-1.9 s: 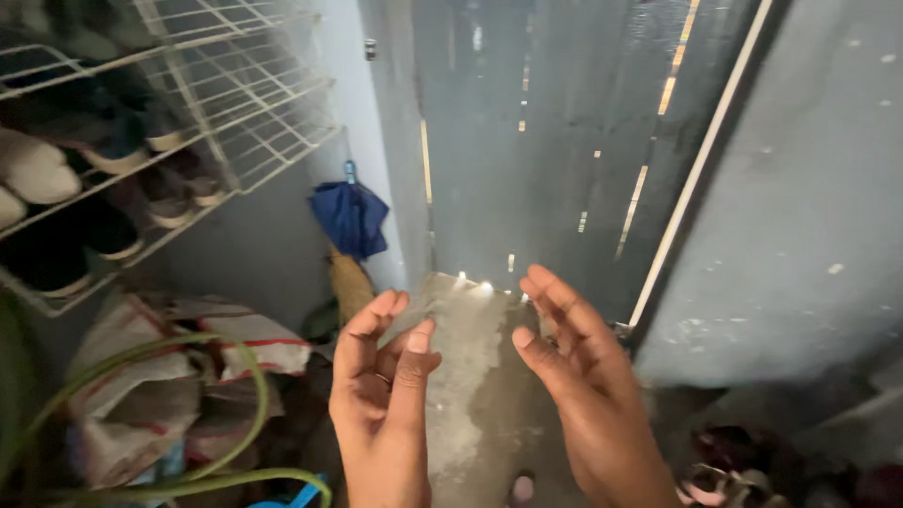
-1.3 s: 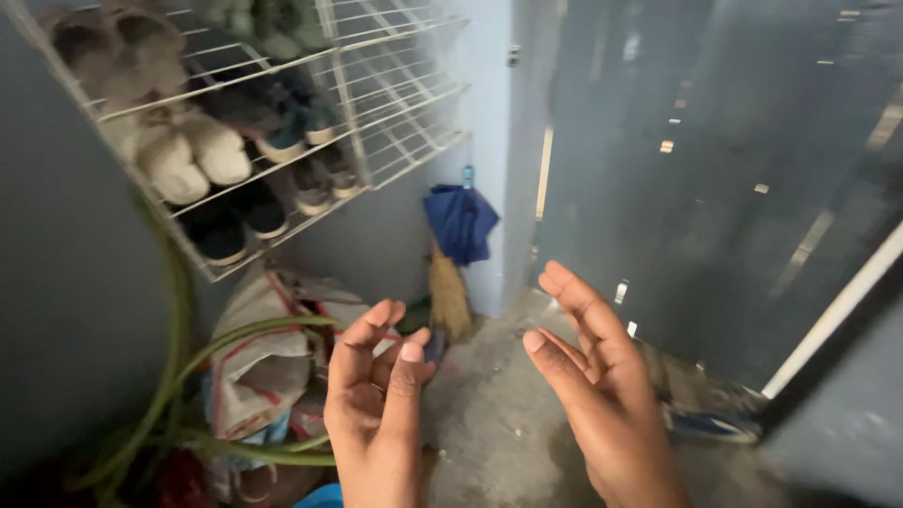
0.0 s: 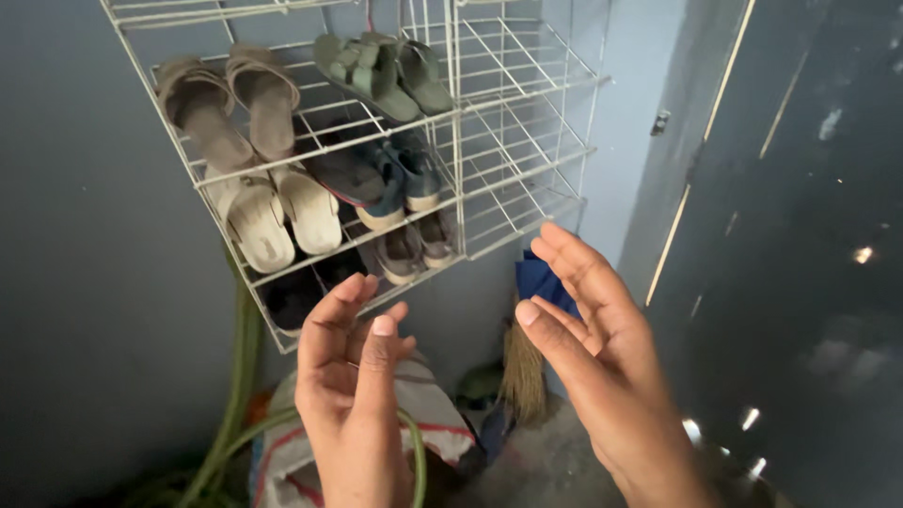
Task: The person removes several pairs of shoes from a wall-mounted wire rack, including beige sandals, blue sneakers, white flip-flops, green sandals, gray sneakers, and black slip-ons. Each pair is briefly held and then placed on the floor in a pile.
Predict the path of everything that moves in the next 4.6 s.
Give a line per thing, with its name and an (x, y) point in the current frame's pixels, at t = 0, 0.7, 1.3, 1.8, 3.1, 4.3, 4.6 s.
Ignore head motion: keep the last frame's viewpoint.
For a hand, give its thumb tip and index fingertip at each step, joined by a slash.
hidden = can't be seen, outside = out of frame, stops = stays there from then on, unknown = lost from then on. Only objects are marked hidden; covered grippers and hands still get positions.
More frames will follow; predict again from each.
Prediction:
pair of beige strappy sandals: (233, 106) (233, 106) (233, 106) (221, 98) (248, 128) (346, 172) (409, 193)
left hand: (385, 323)/(358, 283) (264, 206)/(264, 192) (245, 154)/(216, 133) (238, 141)/(204, 138) (241, 171)/(206, 160) (334, 251)/(312, 218) (394, 282)/(369, 237)
right hand: (527, 312)/(543, 236) (308, 210)/(341, 156) (264, 164)/(280, 116) (261, 138)/(283, 108) (285, 150)/(302, 134) (387, 229)/(421, 194) (454, 265)/(493, 220)

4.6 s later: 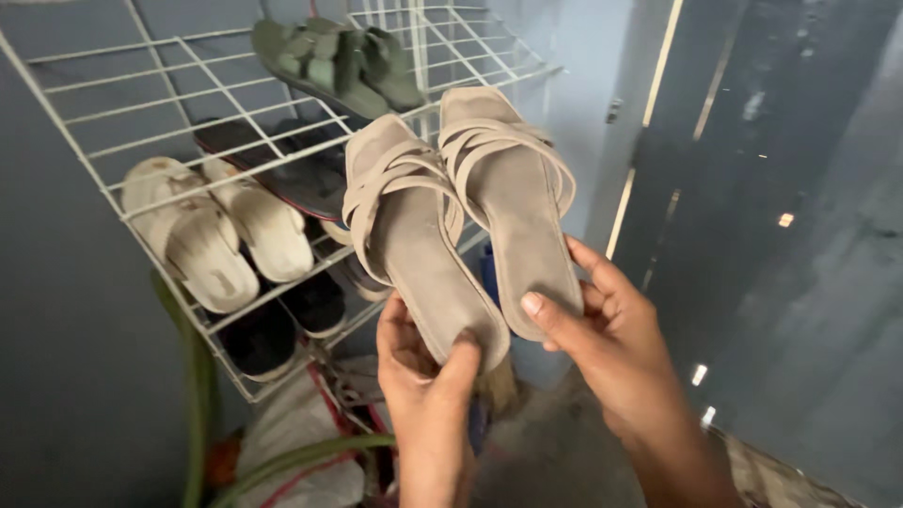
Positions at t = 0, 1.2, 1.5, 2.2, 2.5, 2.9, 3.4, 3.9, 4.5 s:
pair of beige strappy sandals: (463, 223) outside outside hidden hidden hidden hidden hidden outside
left hand: (467, 334)/(414, 279) outside outside outside outside outside outside outside outside
right hand: (532, 302)/(552, 242) outside outside unknown

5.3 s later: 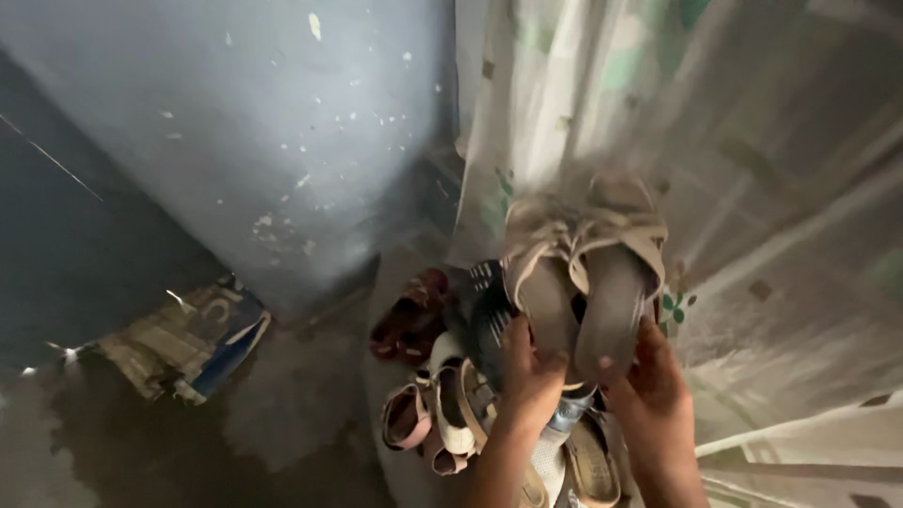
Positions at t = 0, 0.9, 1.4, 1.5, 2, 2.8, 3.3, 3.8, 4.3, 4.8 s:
pair of beige strappy sandals: (584, 279) (520, 439) (520, 439) (520, 439) (520, 439) (520, 439) (520, 439) hidden hidden hidden
left hand: (562, 357)/(539, 314) (529, 380)/(478, 312) outside unknown
right hand: (606, 363)/(633, 315) (558, 366)/(573, 308) outside/(459, 353) outside/(444, 426) unknown

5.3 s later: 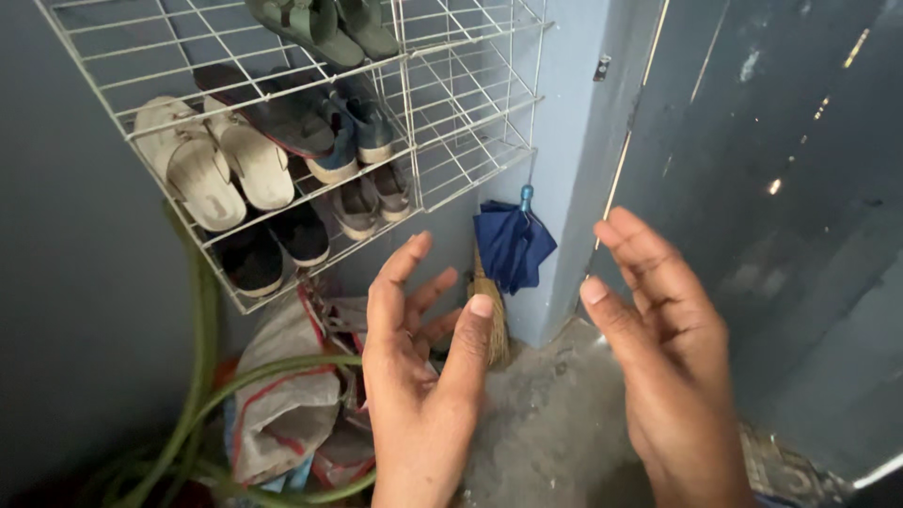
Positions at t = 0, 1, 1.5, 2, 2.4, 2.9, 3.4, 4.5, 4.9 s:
left hand: (486, 303)/(429, 242) (368, 168)/(333, 126) (337, 166)/(306, 127) (357, 153)/(318, 115) (395, 145)/(350, 109) (427, 135)/(377, 95) (397, 130)/(350, 93) (330, 93)/(300, 71) (336, 94)/(311, 74)
right hand: (593, 294)/(615, 222) (445, 169)/(469, 119) (414, 166)/(440, 119) (428, 154)/(451, 103) (456, 144)/(476, 94) (478, 140)/(495, 89) (457, 133)/(476, 82) (359, 87)/(381, 52) (360, 90)/(381, 57)

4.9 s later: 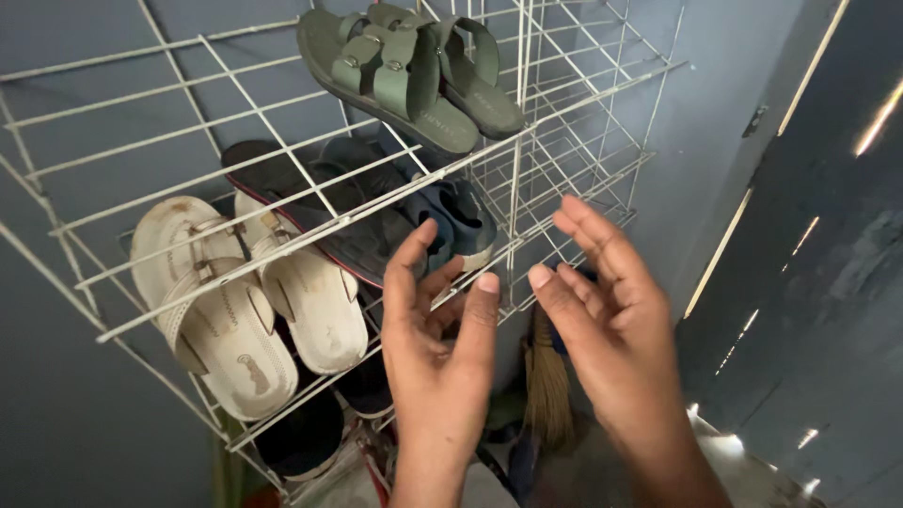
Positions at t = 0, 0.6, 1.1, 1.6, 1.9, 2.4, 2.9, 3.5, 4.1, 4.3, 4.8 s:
pair of blue sneakers: (449, 219) (449, 219) (449, 219) (450, 232) (454, 227) (477, 211) (479, 217) (472, 232) (477, 243) (477, 249) (484, 250)
black flip-flops with red trim: (322, 212) (322, 212) (322, 212) (322, 212) (322, 212) (322, 212) (322, 212) (322, 212) (355, 212) (359, 212) (367, 214)
left hand: (491, 283)/(428, 230) (488, 234)/(448, 206) (471, 236)/(437, 212) (455, 267)/(446, 250) (463, 250)/(452, 239) (456, 223)/(445, 221) (480, 236)/(477, 215) (496, 250)/(486, 233) (435, 237)/(376, 225) (424, 241)/(338, 238) (413, 248)/(331, 238)
right hand: (540, 276)/(568, 202) (527, 223)/(543, 168) (484, 217)/(489, 179) (474, 252)/(475, 220) (487, 246)/(484, 224) (520, 198)/(526, 180) (514, 229)/(501, 180) (492, 254)/(487, 230) (497, 245)/(495, 229) (499, 240)/(500, 230) (509, 239)/(516, 230)

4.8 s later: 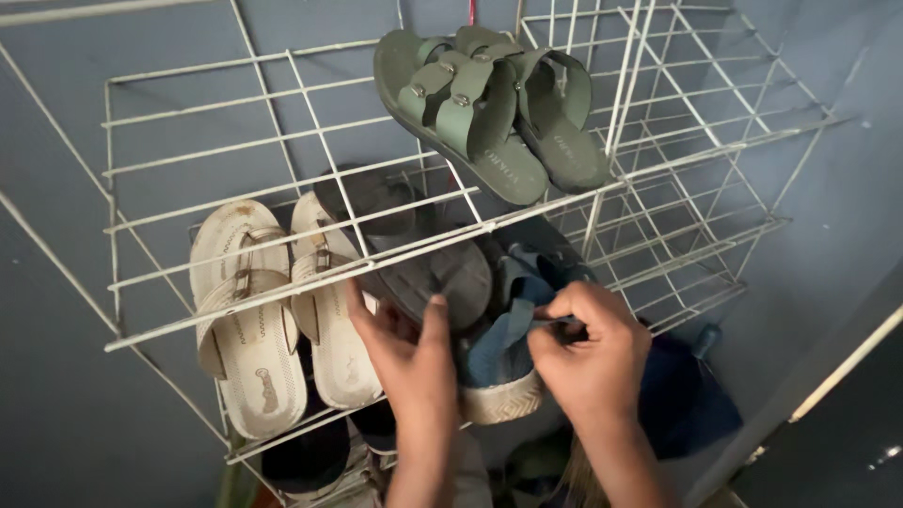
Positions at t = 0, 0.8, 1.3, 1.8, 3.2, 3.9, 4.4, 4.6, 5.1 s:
pair of blue sneakers: (522, 317) (578, 405) (612, 418) outside hidden hidden hidden hidden hidden
black flip-flops with red trim: (406, 251) (411, 240) (432, 249) (432, 249) hidden hidden hidden hidden hidden
left hand: (439, 303)/(359, 275) (460, 309)/(440, 276) (526, 360)/(503, 333) outside/(632, 382) unknown
right hand: (546, 319)/(556, 313) (655, 420)/(667, 410) (693, 483)/(714, 469) outside unknown

